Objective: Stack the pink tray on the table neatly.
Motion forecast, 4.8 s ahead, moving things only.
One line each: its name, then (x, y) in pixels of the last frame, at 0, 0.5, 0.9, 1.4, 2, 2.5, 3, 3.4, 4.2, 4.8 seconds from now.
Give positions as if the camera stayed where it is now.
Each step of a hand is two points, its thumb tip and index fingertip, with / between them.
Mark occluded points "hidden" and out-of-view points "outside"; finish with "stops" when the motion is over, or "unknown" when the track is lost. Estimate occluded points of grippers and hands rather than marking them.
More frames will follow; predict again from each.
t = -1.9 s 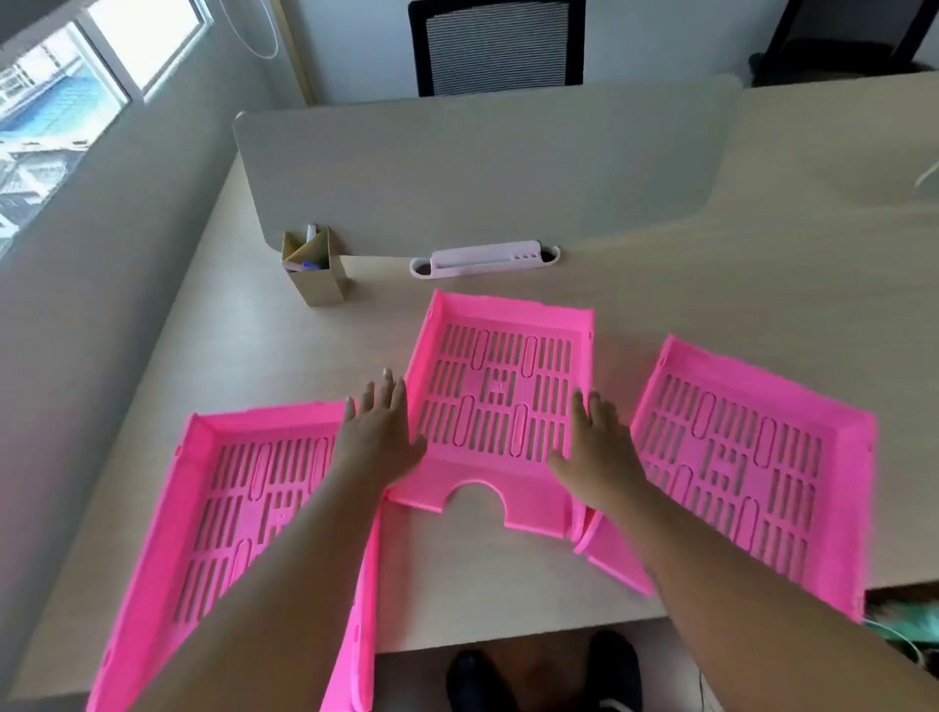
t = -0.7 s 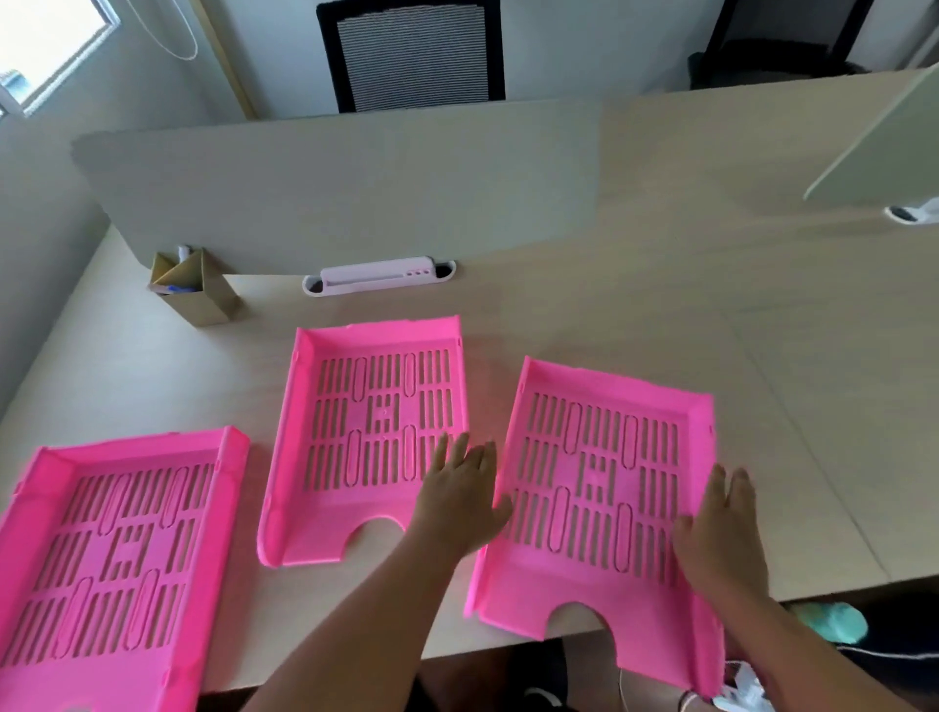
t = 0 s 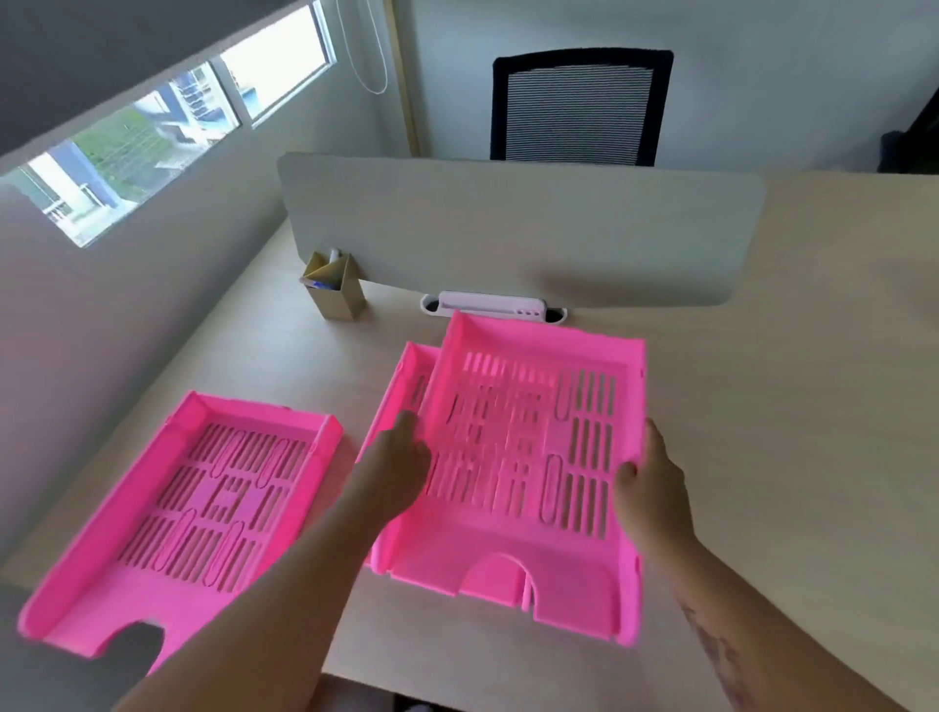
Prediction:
pink plastic letter tray: (411, 404) (411, 404) (411, 404) (411, 404) (411, 404) (411, 404) (411, 404) (411, 404) (438, 492) (417, 486)
pink plastic letter tray: (521, 462) (447, 435) (458, 434) (460, 454) (460, 454) (460, 454) (460, 454) (460, 454) (458, 455) (443, 440)
pink plastic letter tray: (208, 517) (208, 517) (208, 517) (208, 517) (208, 517) (222, 487) (386, 403) (466, 426) (461, 425) (452, 393)
left hand: (415, 438)/(417, 431) (358, 421)/(363, 433) (368, 425)/(367, 451) (315, 437)/(308, 431) (62, 557)/(42, 541) (57, 527)/(51, 548) (234, 427)/(225, 444) (334, 462)/(327, 481) (352, 516)/(362, 499) (326, 448)/(351, 456)
right hand: (632, 463)/(644, 416) (545, 442)/(565, 412) (556, 434)/(573, 412) (503, 408)/(531, 372) (218, 531)/(235, 477) (277, 515)/(308, 474) (471, 431)/(487, 399) (561, 446)/(558, 419) (541, 512)/(549, 476) (519, 489)/(515, 480)

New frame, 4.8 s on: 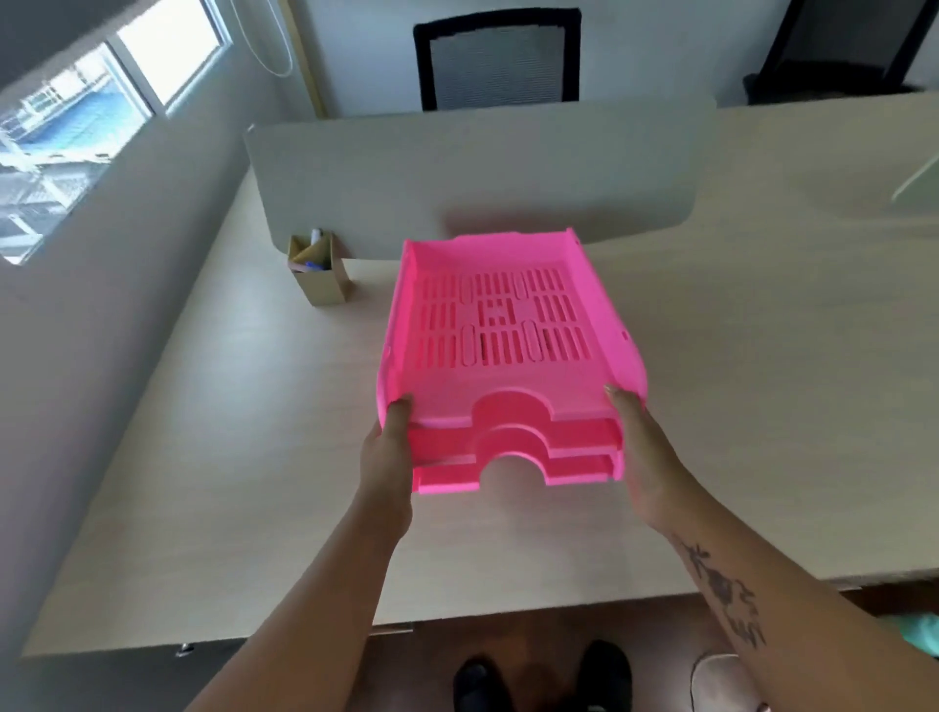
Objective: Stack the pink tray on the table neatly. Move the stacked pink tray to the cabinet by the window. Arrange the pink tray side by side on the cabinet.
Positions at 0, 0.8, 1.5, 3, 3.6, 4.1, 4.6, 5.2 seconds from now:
pink plastic letter tray: (506, 411) (248, 573) hidden hidden hidden hidden hidden hidden
pink plastic letter tray: (503, 374) (190, 545) hidden hidden hidden hidden hidden hidden
pink plastic letter tray: (500, 330) (101, 518) hidden hidden hidden hidden hidden hidden
left hand: (407, 400)/(423, 407) outside unknown
right hand: (603, 386)/(585, 389) (334, 425)/(297, 446) unknown

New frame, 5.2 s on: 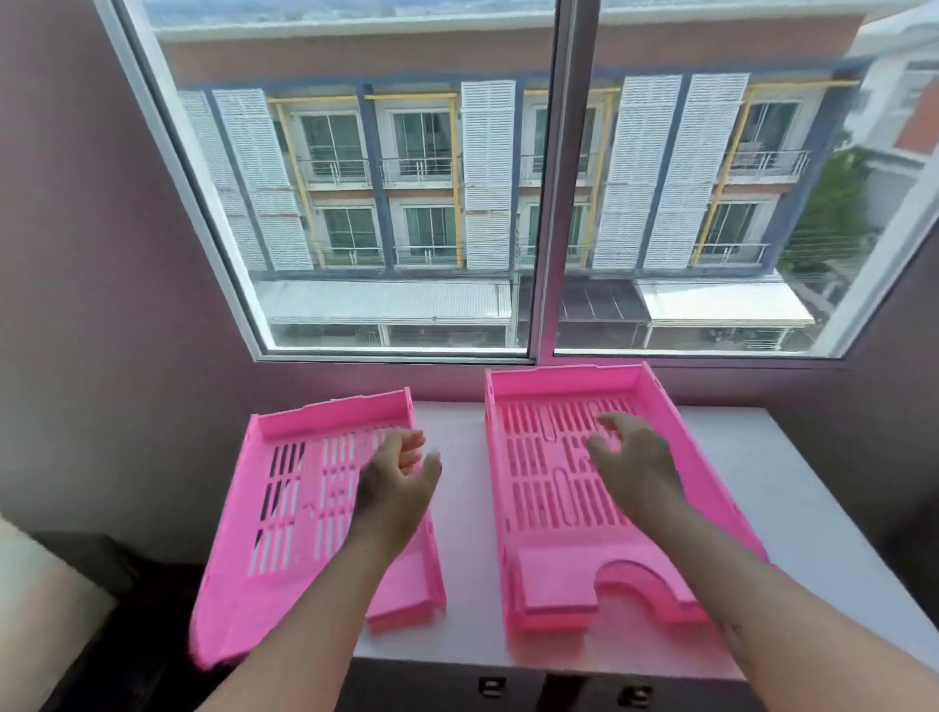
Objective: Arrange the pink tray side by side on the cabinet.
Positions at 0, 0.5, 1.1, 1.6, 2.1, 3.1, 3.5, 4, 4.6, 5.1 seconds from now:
pink plastic letter tray: (599, 514) (599, 514) (599, 514) (599, 514) (599, 514) (555, 471) (552, 472) (543, 475) stops
pink plastic letter tray: (599, 482) (585, 477) (658, 460) (808, 499) (799, 515) (734, 473) (733, 475) (721, 476) stops
pink plastic letter tray: (315, 514) (315, 514) (315, 514) (315, 514) (315, 514) (315, 514) (315, 514) (315, 514) (335, 505) (371, 471)
left hand: (431, 454)/(426, 436) (491, 480)/(492, 497) (557, 453)/(550, 459) (705, 487)/(708, 500) (730, 534)/(667, 478) (664, 582)/(637, 525) (657, 583)/(633, 523) (638, 573)/(599, 513) (470, 545)/(424, 508) (466, 537)/(436, 488)
right hand: (594, 437)/(599, 417) (703, 498)/(686, 454) (799, 500)/(770, 460) outside/(932, 499) (902, 553)/(911, 499) (758, 586)/(721, 512) (753, 582)/(717, 511) (739, 576)/(703, 506) (621, 547)/(652, 488) (646, 541)/(662, 496)

